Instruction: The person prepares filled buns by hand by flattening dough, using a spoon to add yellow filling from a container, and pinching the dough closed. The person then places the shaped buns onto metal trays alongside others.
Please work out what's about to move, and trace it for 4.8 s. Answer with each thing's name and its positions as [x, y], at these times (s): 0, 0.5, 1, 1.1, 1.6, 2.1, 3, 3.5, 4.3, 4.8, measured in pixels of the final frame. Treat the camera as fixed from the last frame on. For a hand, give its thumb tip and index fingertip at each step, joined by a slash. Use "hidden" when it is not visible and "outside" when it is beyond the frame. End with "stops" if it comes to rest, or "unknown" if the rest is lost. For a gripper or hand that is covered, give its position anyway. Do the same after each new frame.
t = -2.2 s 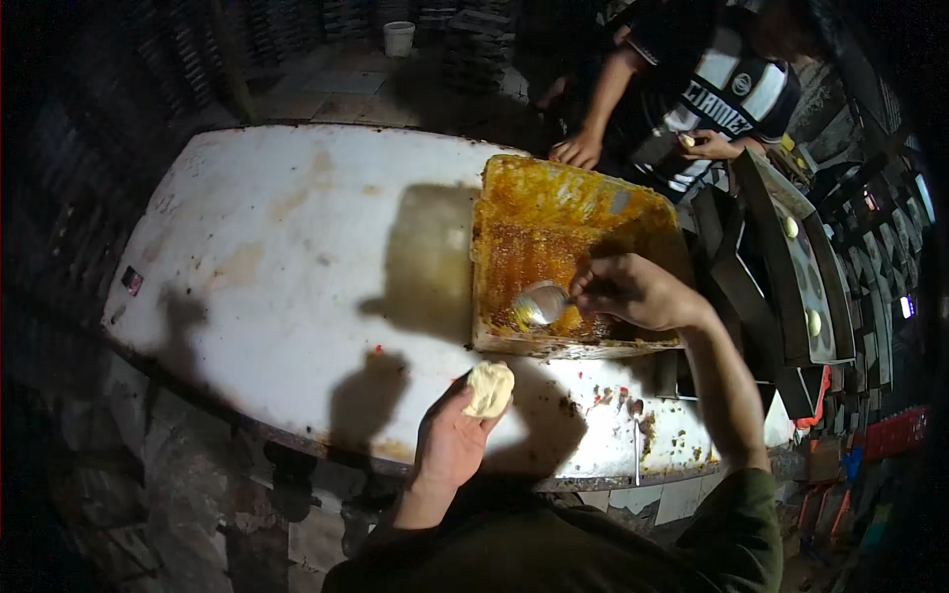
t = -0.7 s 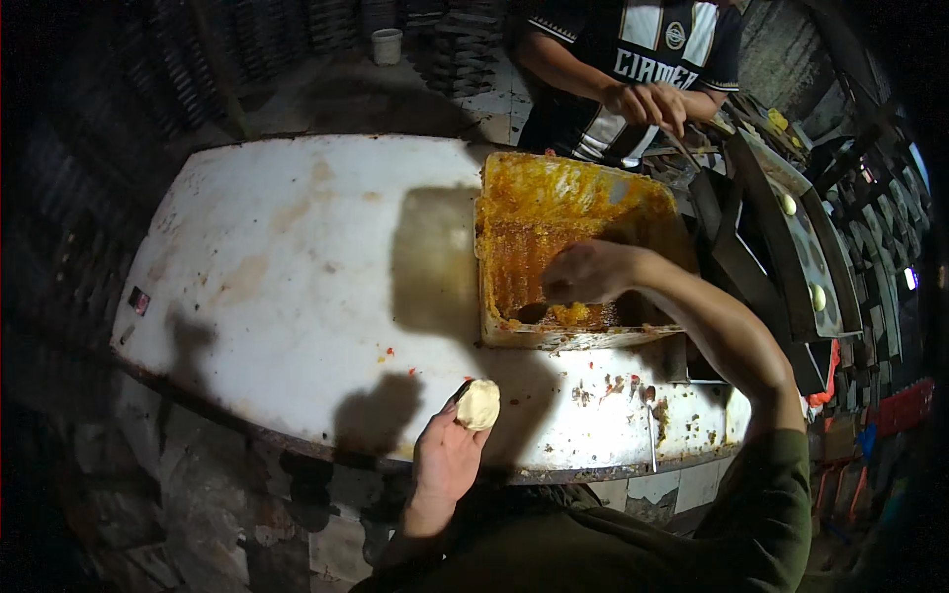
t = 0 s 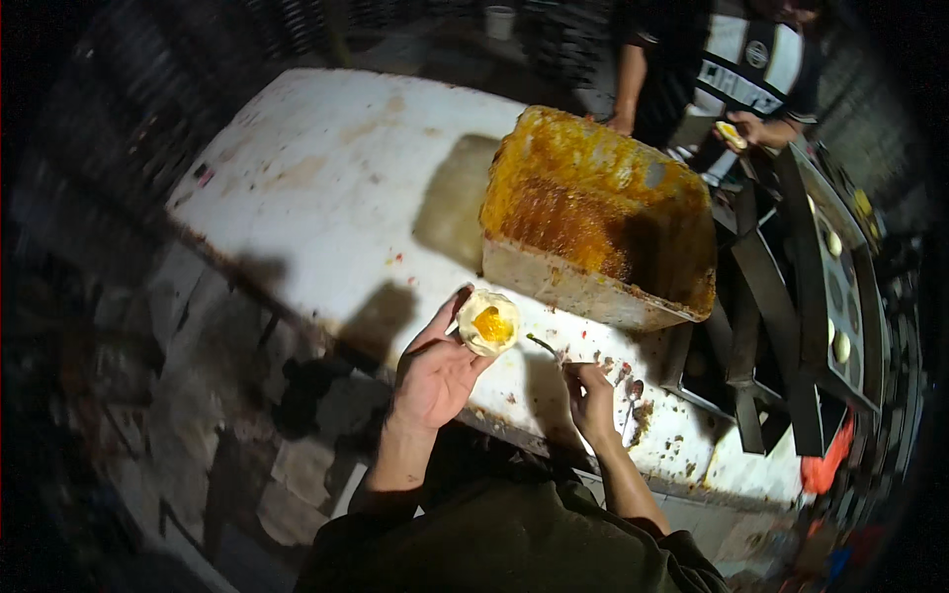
metal spoon: [549, 348] [553, 376] stops
pale dough ball: [488, 322] [541, 490] outside outside outside [789, 519] [796, 502] [803, 474] [825, 275] [826, 272]
left hand: [458, 335]/[470, 288] [540, 504]/[521, 456] outside/[499, 580] outside outside/[655, 589] [792, 516]/[798, 503] [798, 516]/[804, 500] [817, 486]/[817, 459] [768, 494]/[783, 437] [788, 493]/[781, 463]
right hand: [573, 378]/[568, 370] [532, 478]/[529, 474] outside outside outside [790, 531]/[800, 525] [790, 508]/[804, 503] [822, 461]/[832, 453] [824, 234]/[816, 230] [877, 335]/[877, 339]

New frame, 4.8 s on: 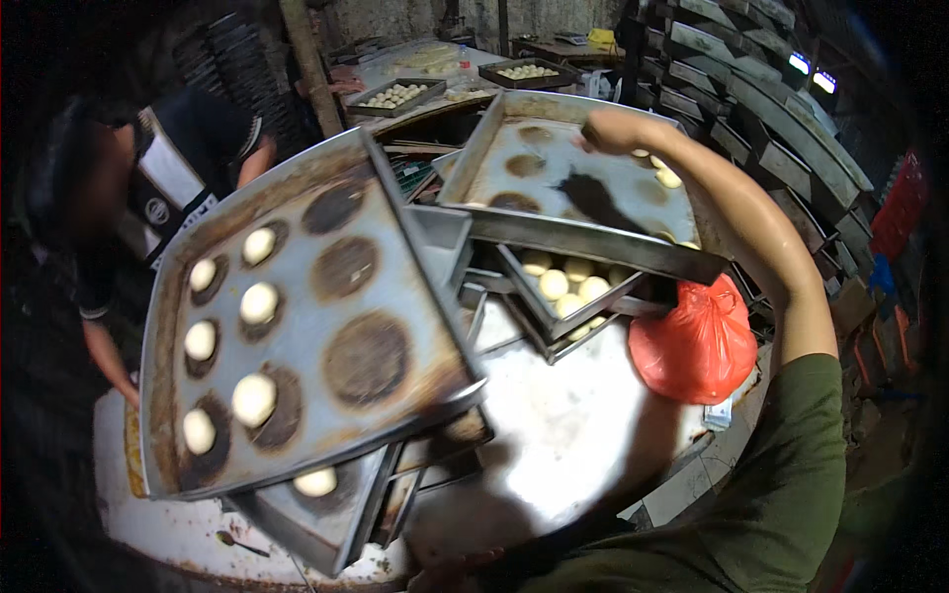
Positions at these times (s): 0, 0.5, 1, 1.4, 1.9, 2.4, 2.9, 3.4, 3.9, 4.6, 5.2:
metal spoon: [240, 543] [240, 543] [240, 543] [240, 543] [221, 549] [172, 430] [153, 477] [214, 525] [247, 541] stops
pale dough ball: hidden [662, 146] outside outside outside [195, 551] [175, 526] [182, 534] outside outside [604, 536]
left hand: outside/[423, 539] outside/[513, 571] outside outside outside [171, 570]/[176, 542] [149, 538]/[157, 517] [160, 553]/[158, 526] outside outside [610, 551]/[613, 532]
right hand: [579, 145]/[591, 146] [663, 153]/[662, 152] outside outside [228, 552]/[232, 549] [163, 422]/[169, 420] [147, 477]/[152, 474] [217, 535]/[212, 531] outside outside [640, 564]/[645, 553]

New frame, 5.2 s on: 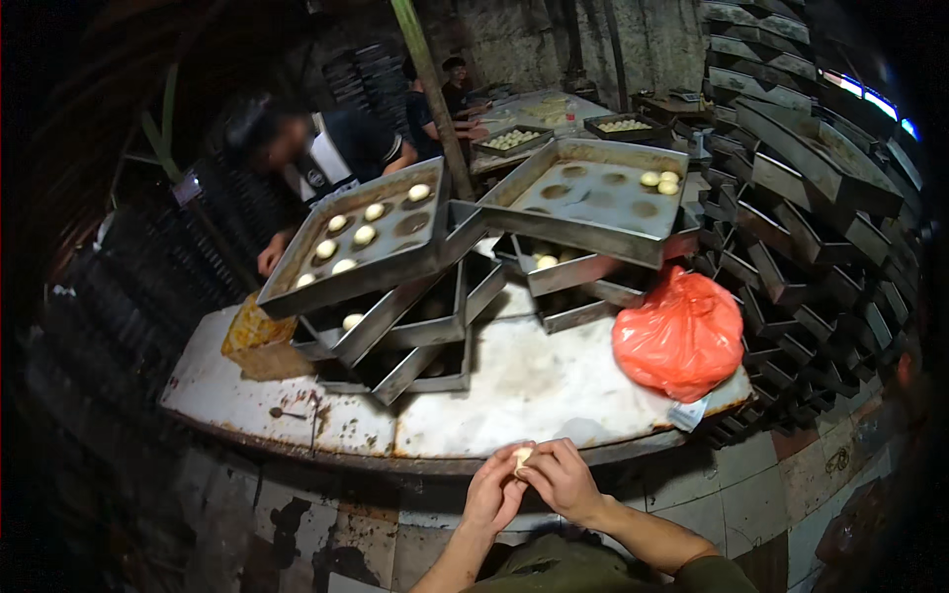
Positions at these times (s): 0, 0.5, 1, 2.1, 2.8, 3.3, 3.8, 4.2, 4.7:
pale dough ball: [522, 460] [497, 474] [323, 553] [282, 580] [351, 403] [395, 256] stops
pale dough ball: hidden hidden hidden hidden hidden hidden hidden [672, 183] [606, 176]
left hand: [510, 458]/[520, 443] [480, 476]/[492, 467] [318, 548]/[328, 535] [265, 571]/[269, 568] [336, 405]/[358, 390] [317, 424]/[353, 405] [345, 424]/[390, 425] [435, 411]/[463, 410] [395, 473]/[418, 442]
right hand: [524, 474]/[529, 460] [496, 487]/[502, 474] [323, 557]/[327, 545] [301, 478]/[308, 486] [355, 441]/[349, 422] [390, 271]/[406, 245] [493, 140]/[506, 148] [674, 195]/[674, 194] [614, 223]/[611, 214]

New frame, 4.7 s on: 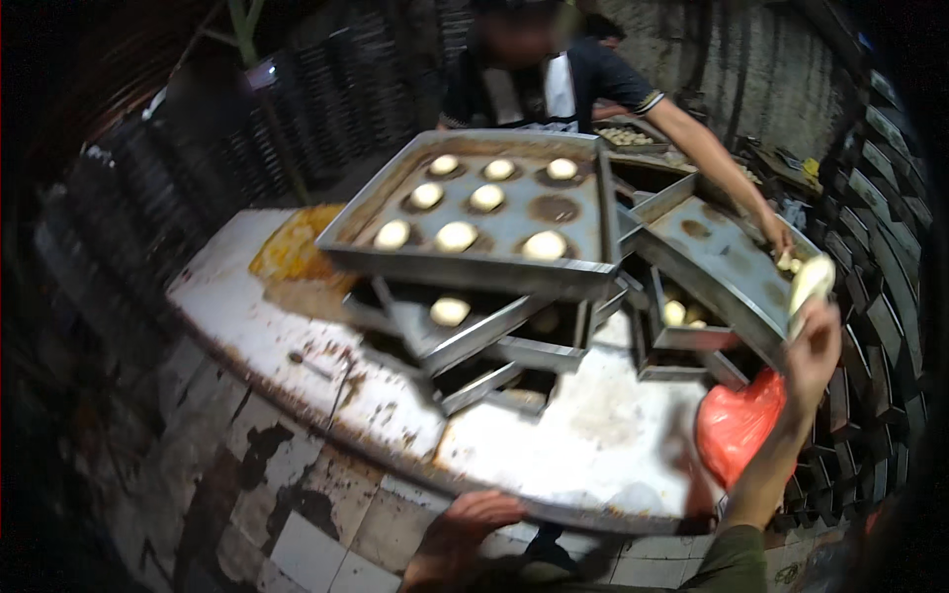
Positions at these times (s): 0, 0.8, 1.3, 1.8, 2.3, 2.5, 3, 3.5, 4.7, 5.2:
metal spoon: [308, 363] [308, 363] [289, 300] [272, 222] [452, 208] [441, 170] [255, 428] [214, 424] [249, 314] [298, 367]
pale dough ball: [811, 282] [274, 477] [263, 394] [267, 365] [314, 385] [298, 400] [289, 486] [276, 515] [219, 307] [199, 432]
left hand: [465, 528]/[493, 486] [276, 483]/[275, 468] [260, 399]/[266, 390] [259, 364]/[272, 360] [303, 384]/[318, 379] [290, 404]/[302, 393] [280, 487]/[290, 472] [268, 529]/[276, 509] [192, 317]/[226, 304] [190, 436]/[205, 424]
right hand: [795, 332]/[800, 325] [316, 363]/[317, 354] [312, 262]/[315, 262] [281, 218]/[291, 220] [467, 217]/[478, 219] [467, 172]/[477, 170] [268, 445]/[268, 439] [232, 434]/[231, 435] [256, 320]/[253, 314] [233, 399]/[239, 401]

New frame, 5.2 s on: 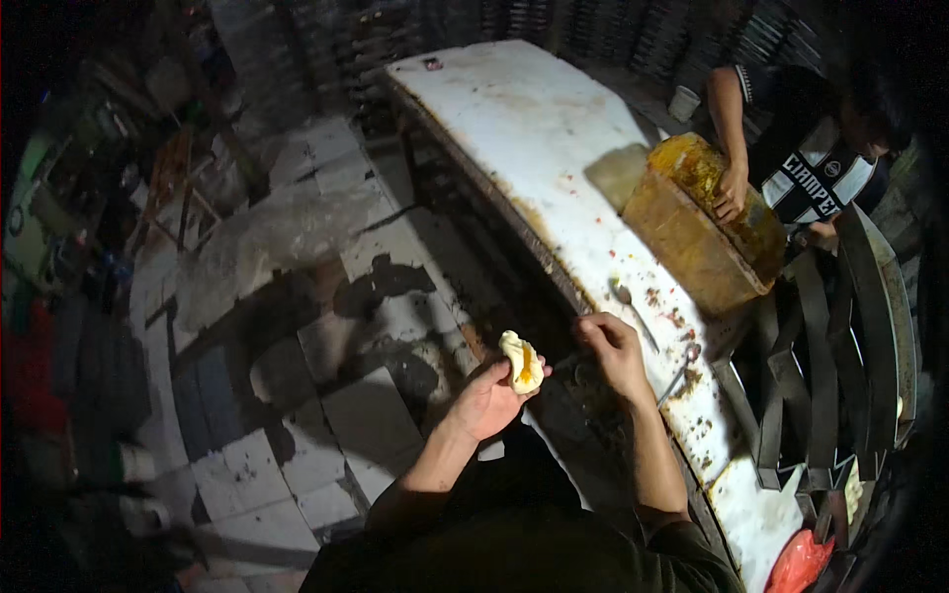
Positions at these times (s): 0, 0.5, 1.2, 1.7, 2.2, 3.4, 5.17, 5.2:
pale dough ball: [520, 362] [538, 492] outside [515, 569] [681, 574] hidden [892, 403] [892, 403]
pale dough ball: hidden hidden hidden hidden hidden [782, 436] [841, 433] [842, 434]
left hand: [502, 364]/[529, 347] [524, 500]/[545, 486] outside [510, 586]/[513, 569] [694, 583]/[705, 561] [707, 512]/[709, 511] [883, 454]/[883, 427] [881, 453]/[883, 428]
right hand: [585, 327]/[580, 328] [549, 530]/[557, 520] outside outside outside/[702, 588] [765, 517]/[758, 522] [868, 473]/[876, 464] [858, 468]/[867, 466]

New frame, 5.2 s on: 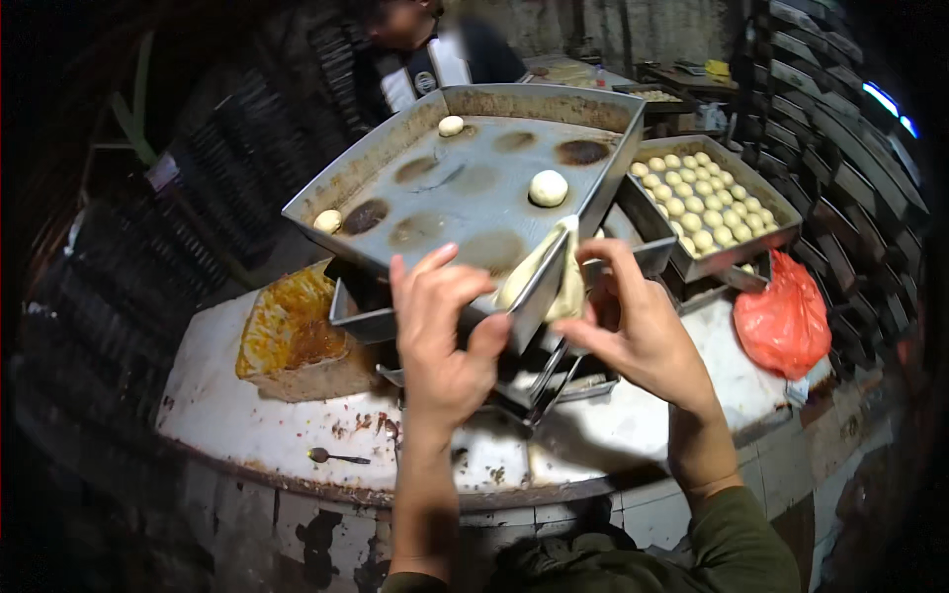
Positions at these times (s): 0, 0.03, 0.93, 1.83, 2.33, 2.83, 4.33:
metal spoon: [337, 455] [337, 455] [337, 455] [333, 453] [289, 346] [257, 357] [303, 476]
pale dough ball: [565, 289] [572, 284] [575, 530] [333, 511] [285, 437] [291, 432] [370, 557]
left hand: [515, 320]/[486, 289] [521, 315]/[490, 287] [503, 487]/[507, 439] [304, 516]/[312, 493] [284, 451]/[303, 429] [268, 429]/[287, 420] [342, 570]/[339, 545]
right hand: [594, 312]/[605, 272] [577, 327]/[593, 299] [580, 530]/[579, 521] [345, 450]/[346, 443] [295, 338]/[301, 340] [263, 350]/[269, 351] [353, 588]/[340, 579]

